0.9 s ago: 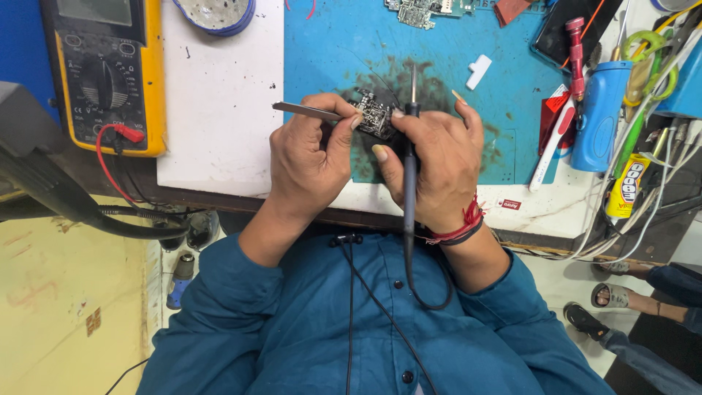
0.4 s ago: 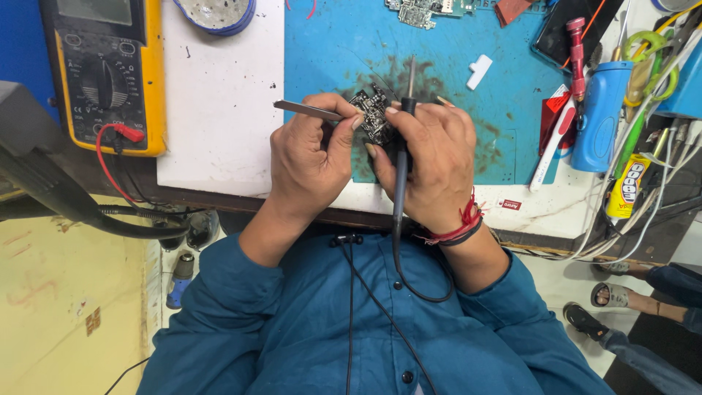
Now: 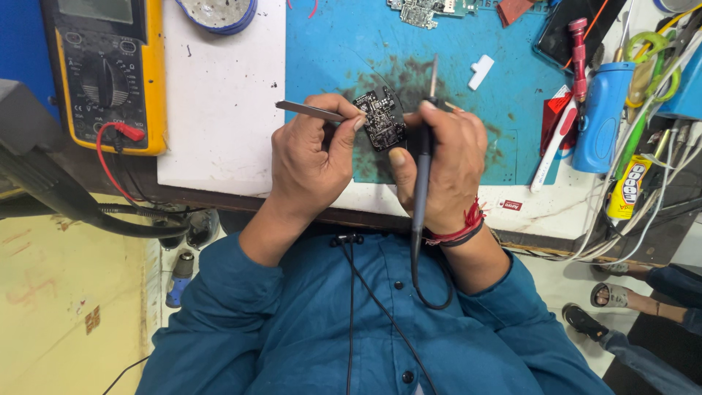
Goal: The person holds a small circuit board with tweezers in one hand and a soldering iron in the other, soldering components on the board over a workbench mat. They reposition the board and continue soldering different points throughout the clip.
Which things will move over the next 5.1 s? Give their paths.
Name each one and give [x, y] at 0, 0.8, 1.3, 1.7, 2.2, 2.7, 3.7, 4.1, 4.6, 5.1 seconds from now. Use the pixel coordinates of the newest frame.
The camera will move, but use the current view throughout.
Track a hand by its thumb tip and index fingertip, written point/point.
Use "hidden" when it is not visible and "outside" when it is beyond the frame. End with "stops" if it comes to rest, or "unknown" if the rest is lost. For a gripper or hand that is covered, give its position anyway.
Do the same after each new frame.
grey-blue soldering iron: [424, 154] [452, 185] [453, 188] [448, 188] [443, 185] stops
right hand: [390, 148]/[425, 108] [410, 152]/[417, 137] [412, 155]/[416, 150] [404, 152]/[409, 150] [400, 151]/[407, 145] stops

